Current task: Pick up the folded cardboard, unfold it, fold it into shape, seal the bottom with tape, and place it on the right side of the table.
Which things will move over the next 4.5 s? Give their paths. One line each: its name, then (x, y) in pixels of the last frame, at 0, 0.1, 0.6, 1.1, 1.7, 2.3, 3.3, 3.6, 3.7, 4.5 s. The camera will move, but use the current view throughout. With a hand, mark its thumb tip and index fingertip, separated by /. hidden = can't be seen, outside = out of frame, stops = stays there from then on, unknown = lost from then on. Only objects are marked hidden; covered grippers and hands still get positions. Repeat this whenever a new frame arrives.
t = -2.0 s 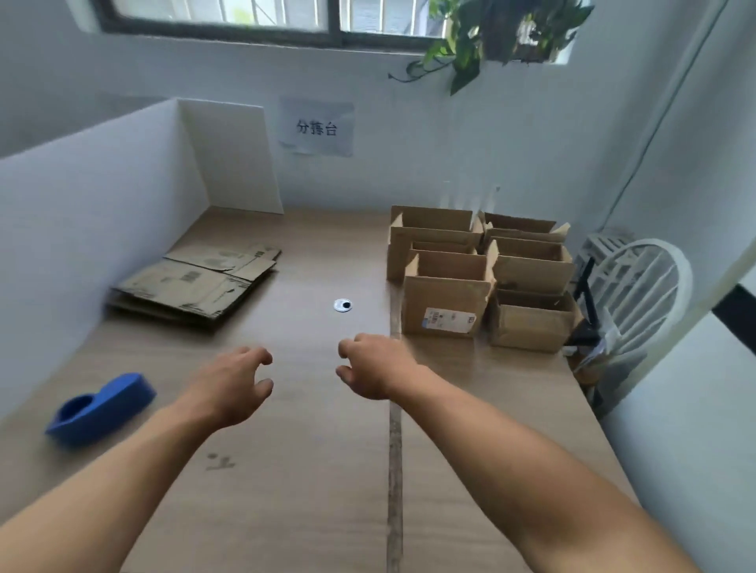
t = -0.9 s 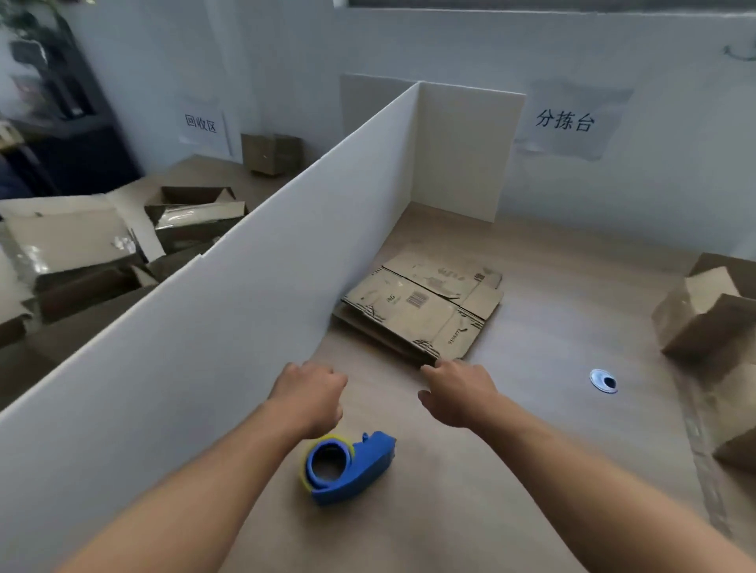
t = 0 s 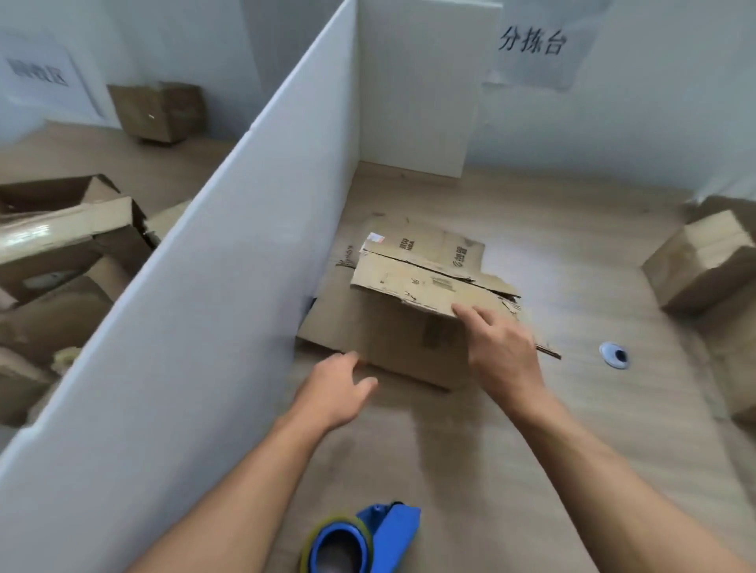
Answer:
brown cardboard box: (437, 289) (472, 287) (611, 439) outside outside outside outside outside outside outside
blue tape dispenser: (360, 543) (360, 543) (360, 543) (360, 543) (360, 543) (360, 543) (360, 543) (360, 543) (360, 543) (337, 534)
left hand: (372, 378)/(361, 363) (394, 366)/(381, 344) (559, 442)/(462, 340) outside/(536, 565) outside outside (603, 558)/(586, 489) (534, 549)/(514, 488) (511, 565)/(493, 501) (392, 552)/(378, 495)
right hand: (475, 336)/(454, 307) (535, 325)/(516, 297) outside outside outside outside outside (667, 557)/(674, 485) outside/(633, 498) outside/(529, 540)

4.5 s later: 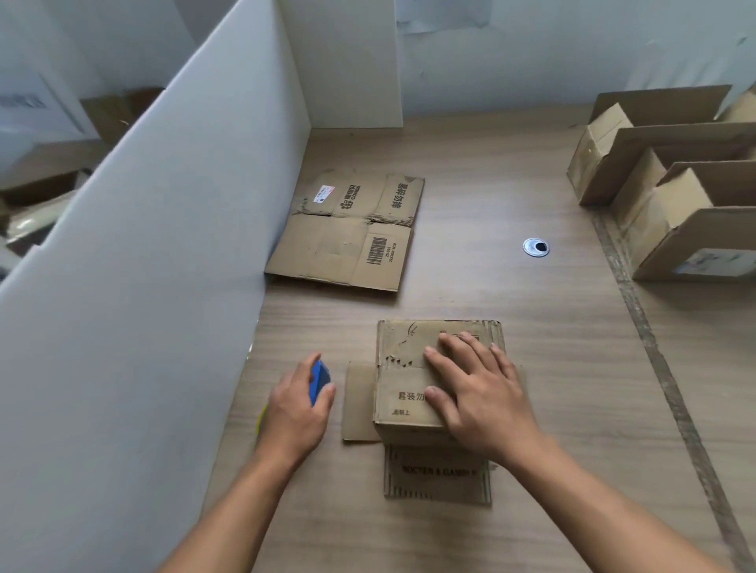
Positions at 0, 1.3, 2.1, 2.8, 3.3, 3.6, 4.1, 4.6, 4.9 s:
brown cardboard box: (432, 392) (444, 396) (457, 398) (457, 398) (457, 398) (456, 400) (462, 400) (443, 392) (424, 388)
blue tape dispenser: (301, 392) (409, 362) (445, 368) (446, 366) (452, 367) (448, 370) (450, 366) (363, 339) (285, 332)
left hand: (330, 382)/(319, 349) (388, 396)/(409, 349) (409, 397)/(436, 349) (403, 402)/(428, 348) (409, 399)/(438, 348) (408, 398)/(440, 348) (419, 377)/(447, 327) (374, 339)/(398, 318) (312, 340)/(338, 322)
right hand: (427, 390)/(427, 358) (454, 365)/(450, 318) (507, 354)/(505, 364) (528, 357)/(542, 382) (503, 364)/(502, 389) (495, 366)/(503, 365) (489, 355)/(495, 351) (487, 354)/(501, 338) (486, 351)/(501, 332)

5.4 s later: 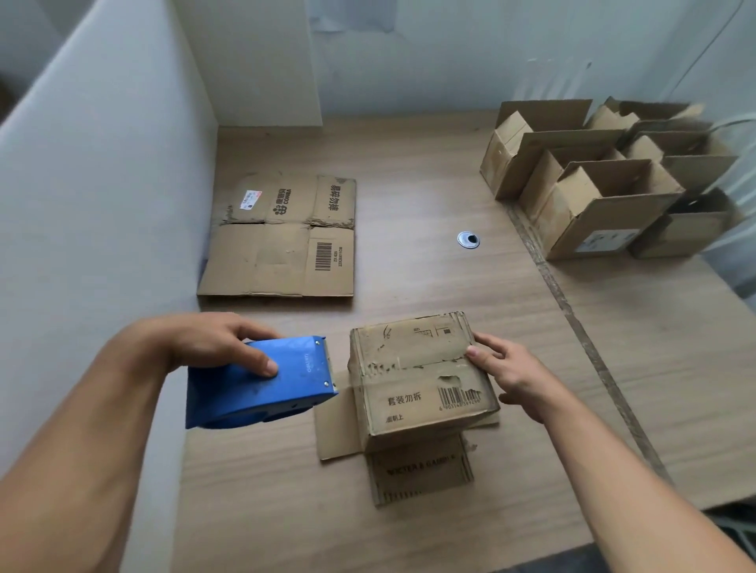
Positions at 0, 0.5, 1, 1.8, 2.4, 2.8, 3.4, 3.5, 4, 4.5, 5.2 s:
brown cardboard box: (417, 390) (418, 389) (421, 391) (422, 399) (430, 398) (425, 400) (423, 397) (426, 395) (439, 398) (443, 388) (434, 366)
blue tape dispenser: (260, 380) (291, 393) (297, 392) (310, 424) (314, 426) (299, 453) (319, 439) (323, 439) (336, 435) (302, 430) (329, 395)
left hand: (273, 375)/(293, 362) (305, 388)/(320, 373) (315, 390)/(326, 370) (326, 419)/(339, 396) (329, 420)/(339, 393) (307, 444)/(320, 428) (338, 428)/(346, 413) (344, 422)/(347, 412) (364, 411)/(342, 404) (308, 410)/(310, 384) (331, 393)/(322, 344)
right hand: (466, 347)/(465, 330) (461, 347)/(455, 343) (405, 354)/(460, 290) (457, 356)/(470, 314) (369, 437)/(382, 375) (385, 445)/(392, 382) (384, 447)/(378, 381) (380, 444)/(377, 382) (389, 442)/(381, 398) (420, 415)/(398, 355) (435, 421)/(407, 379)

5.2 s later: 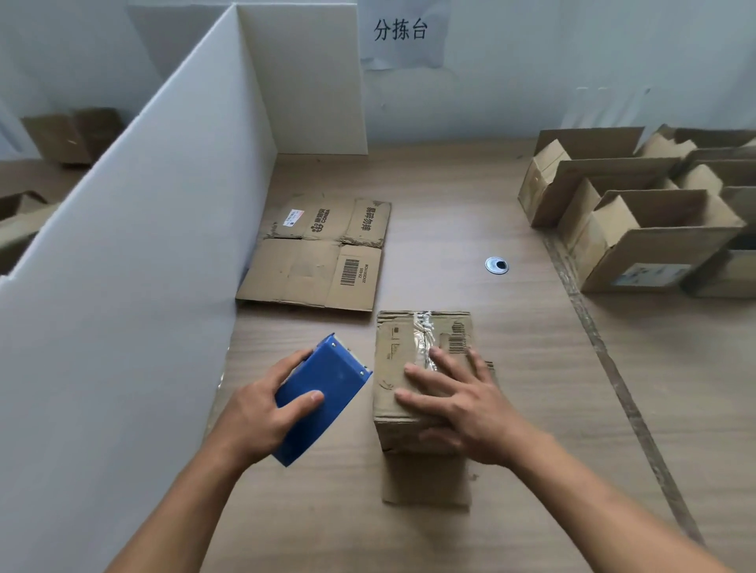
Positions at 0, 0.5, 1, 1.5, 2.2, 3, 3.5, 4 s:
brown cardboard box: (428, 384) (432, 377) (443, 381) (439, 379) stops
blue tape dispenser: (317, 396) (341, 379) (332, 383) (336, 380) (376, 401) (329, 434) stops
left hand: (318, 394)/(316, 349) (337, 400)/(335, 343) (328, 408)/(330, 352) (339, 408)/(342, 348) (373, 433)/(386, 368) (343, 430)/(371, 386) (333, 423)/(363, 398) (339, 427)/(361, 410)
right hand: (422, 439)/(403, 394) (431, 386)/(424, 351) (417, 315)/(421, 315) (427, 302)/(426, 294) (412, 370)/(421, 379) (530, 387)/(533, 403) (516, 390)/(521, 408) (497, 401)/(504, 423)

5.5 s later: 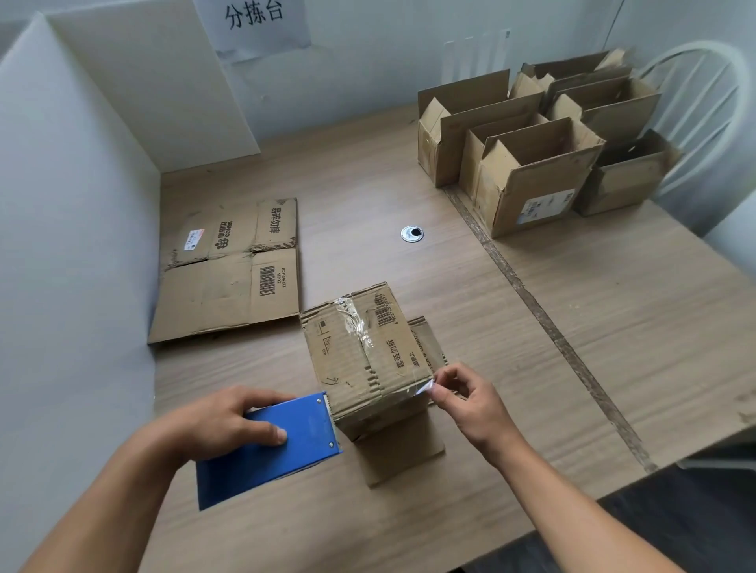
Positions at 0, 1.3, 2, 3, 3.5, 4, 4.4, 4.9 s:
brown cardboard box: (369, 365) (366, 366) (358, 364) (351, 363) stops
blue tape dispenser: (267, 449) (269, 453) (220, 477) (281, 456) (241, 458) (241, 460) (246, 465) (246, 465)
left hand: (284, 434)/(306, 409) (284, 443)/(306, 407) (232, 468)/(244, 453) (301, 435)/(305, 424) (258, 455)/(247, 411) (277, 476)/(256, 429) (333, 420)/(334, 409) (348, 418)/(335, 407)
right hand: (427, 386)/(435, 390) (356, 405)/(338, 365) (358, 395)/(335, 366) (354, 406)/(332, 371) (350, 420)/(338, 379) (342, 418)/(336, 377) (340, 419)/(335, 376) (348, 407)/(330, 375)

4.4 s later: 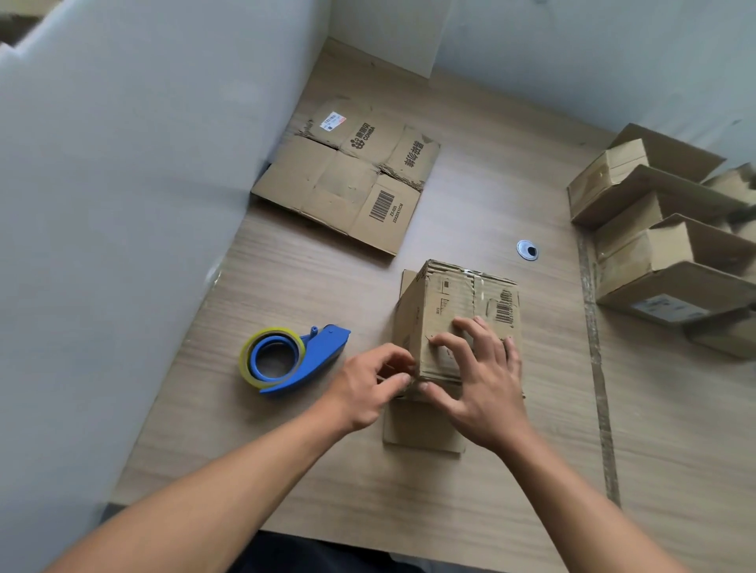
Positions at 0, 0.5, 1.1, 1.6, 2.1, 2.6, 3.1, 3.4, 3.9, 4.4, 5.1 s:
brown cardboard box: (456, 337) (457, 337) (457, 338) (456, 336) (459, 337) (471, 344) (477, 341) (479, 352) (466, 370) (488, 366) (453, 372)
left hand: (406, 377)/(414, 368) (425, 386)/(415, 367) (417, 384)/(411, 360) (403, 387)/(403, 376) (410, 380)/(405, 352) (436, 367)/(419, 344) (432, 355)/(429, 333) (462, 343)/(435, 299) (451, 326)/(438, 283) (463, 347)/(449, 267) (434, 357)/(423, 303)
right hand: (422, 383)/(433, 341) (440, 379)/(433, 339) (447, 373)/(433, 340) (441, 377)/(433, 339) (445, 379)/(433, 340) (491, 333)/(504, 302) (498, 347)/(502, 337) (500, 365)/(504, 336) (518, 351)/(531, 313) (514, 373)/(570, 336) (496, 333)/(504, 293)

